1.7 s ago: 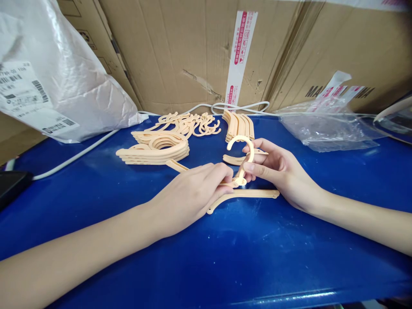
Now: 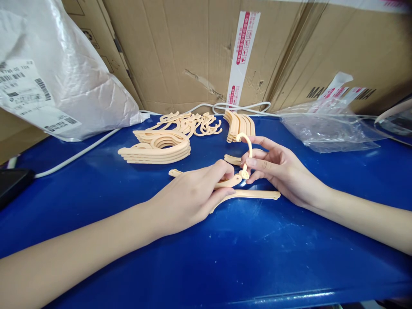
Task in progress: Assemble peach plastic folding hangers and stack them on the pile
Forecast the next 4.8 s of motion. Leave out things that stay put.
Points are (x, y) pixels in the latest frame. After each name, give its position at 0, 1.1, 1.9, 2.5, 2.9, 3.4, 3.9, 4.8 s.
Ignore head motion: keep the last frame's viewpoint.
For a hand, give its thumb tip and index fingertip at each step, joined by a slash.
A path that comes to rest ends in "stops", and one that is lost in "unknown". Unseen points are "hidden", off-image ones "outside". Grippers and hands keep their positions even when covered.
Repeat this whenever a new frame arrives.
peach plastic hanger hook: (250, 151) (246, 154) (249, 153) (250, 151) (251, 150) (250, 154) (249, 153) (231, 160)
peach plastic hanger arm: (205, 181) (205, 181) (200, 180) (200, 180) (201, 181) (201, 182) (195, 188) (194, 198)
peach plastic hanger arm: (244, 193) (244, 193) (244, 193) (244, 193) (244, 193) (244, 193) (244, 193) (239, 201)
left hand: (231, 189)/(229, 186) (228, 188)/(227, 186) (230, 183)/(228, 186) (231, 184)/(225, 186) (230, 185)/(227, 182) (230, 185)/(224, 191) (231, 180)/(231, 183) (222, 180)/(230, 180)
right hand: (247, 162)/(242, 144) (244, 166)/(239, 145) (242, 166)/(245, 148) (242, 164)/(243, 143) (244, 164)/(244, 142) (243, 165)/(242, 145) (242, 168)/(246, 152) (233, 214)/(231, 204)

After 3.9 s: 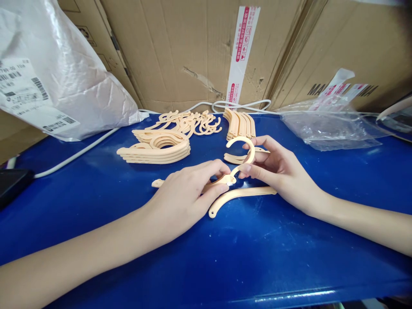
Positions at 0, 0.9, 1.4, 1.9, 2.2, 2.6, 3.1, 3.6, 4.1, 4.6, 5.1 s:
peach plastic hanger hook: (250, 152) (232, 159) (227, 154) (228, 152) (229, 150) (226, 148) (229, 150) (233, 156) stops
peach plastic hanger arm: (194, 187) (194, 198) (191, 202) (193, 202) (192, 201) (192, 198) (192, 200) (194, 205) stops
peach plastic hanger arm: (242, 191) (239, 200) (257, 216) (255, 193) (256, 187) (252, 187) (252, 187) (254, 192) stops
left hand: (231, 180)/(231, 183) (222, 179)/(230, 179) (227, 176)/(225, 184) (229, 174)/(235, 176) (229, 173)/(231, 185) (229, 169)/(235, 172) (230, 169)/(236, 175) (232, 180)/(236, 186) (231, 181)/(238, 181) (231, 178)/(239, 180) (231, 177)/(237, 190)
right hand: (242, 167)/(247, 151) (233, 214)/(231, 203) (243, 197)/(238, 202) (236, 202)/(244, 199) (241, 190)/(236, 188) (238, 191)/(229, 180) (239, 190)/(239, 189) (238, 194)/(236, 188) (238, 198)/(237, 192) (237, 197)/(239, 195) (238, 196)/(242, 196)

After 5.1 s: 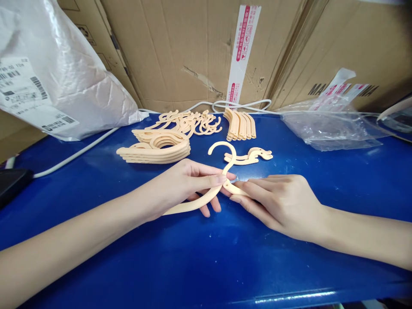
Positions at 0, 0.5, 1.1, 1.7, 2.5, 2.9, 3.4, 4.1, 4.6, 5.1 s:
peach plastic hanger hook: (232, 154) (233, 155) (234, 158) (236, 161) (236, 160) (236, 157) (232, 161) (240, 154) (261, 152) (261, 150)
peach plastic hanger arm: (193, 205) (194, 206) (195, 206) (197, 206) (200, 203) (205, 206) (229, 213) (240, 200) (254, 184) (255, 178)
peach plastic hanger arm: (254, 195) (253, 195) (254, 194) (250, 180) (246, 163) (244, 162) (240, 163) (243, 149) (264, 143) (264, 141)
left hand: (230, 178)/(237, 191) (229, 181)/(241, 192) (230, 184)/(232, 202) (231, 186)/(228, 205) (234, 194)/(228, 209) (236, 195)/(224, 212) (234, 219)/(226, 223) (237, 205)/(226, 203) (227, 182)/(241, 175) (233, 184)/(232, 138)
right hand: (238, 197)/(242, 197) (237, 197)/(237, 195) (236, 197)/(236, 188) (238, 190)/(243, 184) (237, 194)/(238, 185) (237, 197)/(233, 185) (243, 188)/(248, 192) (256, 172)/(247, 172) (266, 164)/(263, 165) (269, 160)/(264, 162)

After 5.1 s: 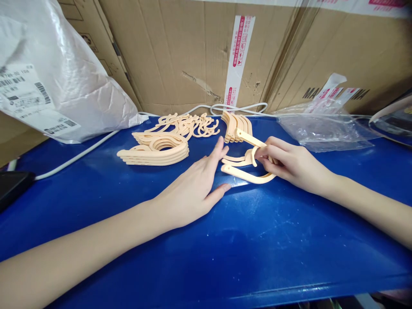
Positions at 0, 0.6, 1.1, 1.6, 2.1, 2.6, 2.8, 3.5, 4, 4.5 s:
peach plastic hanger hook: (255, 151) (254, 150) (251, 150) (247, 157) (249, 161) (247, 162) (248, 162) (255, 159) stops
peach plastic hanger arm: (250, 178) (250, 182) (247, 185) (248, 181) (252, 177) (251, 177) (252, 178) (258, 183) (262, 181) (262, 186)
peach plastic hanger arm: (257, 142) (258, 142) (255, 142) (249, 151) (250, 156) (249, 156) (250, 157) (256, 152) (259, 151) (263, 150)
small notched peach hanger extension: (245, 163) (244, 163) (226, 166) (206, 173) (208, 171) (204, 173) (205, 175) (210, 184) (215, 175) (218, 188)
small notched peach hanger extension: (247, 155) (246, 156) (226, 159) (201, 165) (200, 162) (194, 161) (194, 164) stops
left hand: (229, 184)/(227, 140) (235, 195)/(239, 167) (224, 187)/(220, 175) (222, 196)/(199, 202) (218, 187)/(223, 171) (214, 181)/(218, 168) (213, 179)/(221, 168) (217, 179)/(223, 171) (221, 182)/(225, 163) (228, 188)/(219, 194)
right hand: (263, 160)/(259, 162) (263, 161)/(254, 157) (260, 162)/(251, 157) (259, 165)/(251, 164) (261, 162)/(252, 163) (250, 190)/(239, 174) (250, 186)/(240, 175) (253, 189)/(254, 184) (257, 184)/(255, 179) (252, 193)/(252, 184)

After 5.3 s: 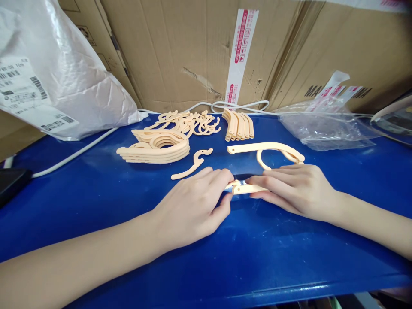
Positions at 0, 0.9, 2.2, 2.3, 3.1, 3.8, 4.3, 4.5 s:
peach plastic hanger hook: (259, 155) (259, 158) (261, 157) (262, 156) (262, 158) (260, 158) (257, 161) (256, 163)
peach plastic hanger arm: (265, 146) (265, 150) (267, 148) (268, 148) (269, 148) (267, 148) (265, 152) (264, 155)
small notched peach hanger extension: (224, 188) (227, 189) (222, 191) (222, 193) (229, 196) (228, 196) (229, 198) hidden
left hand: (228, 193)/(230, 193) (233, 192)/(229, 192) (242, 201)/(222, 192) (241, 198)/(223, 193) (238, 198)/(230, 201) (244, 202)/(224, 198) (239, 202)/(221, 202) (237, 202)/(217, 201)
right hand: (255, 194)/(253, 185) (257, 194)/(259, 188) (256, 198)/(258, 188) (257, 196)/(259, 188) (257, 200)/(256, 187) (253, 198)/(255, 188) (256, 202)/(256, 192) (255, 203)/(257, 195)

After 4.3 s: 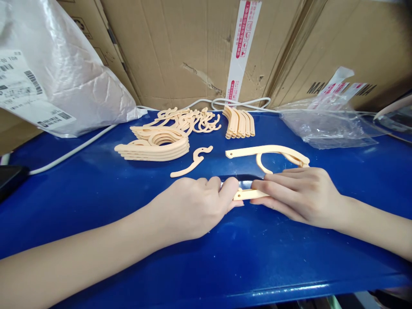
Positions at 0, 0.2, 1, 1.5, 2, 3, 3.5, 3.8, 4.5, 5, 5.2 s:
peach plastic hanger hook: (259, 158) (257, 161) (262, 157) (257, 161) (252, 162) stops
peach plastic hanger arm: (267, 149) (265, 152) (270, 149) (265, 153) (259, 153) stops
small notched peach hanger extension: (229, 197) hidden hidden hidden hidden (224, 200) (221, 200) stops
left hand: (239, 200)/(220, 200) (237, 200)/(217, 200) (239, 201)/(219, 203) (234, 197)/(216, 200) (236, 196)/(213, 198) (234, 195)/(213, 198) (235, 196)/(213, 198) stops
right hand: (257, 200)/(257, 190) (256, 201)/(257, 193) (257, 201)/(260, 192) (259, 202)/(259, 195) (254, 201)/(256, 197) (254, 200)/(255, 196) (252, 199)/(257, 196) (253, 199)/(260, 198) stops

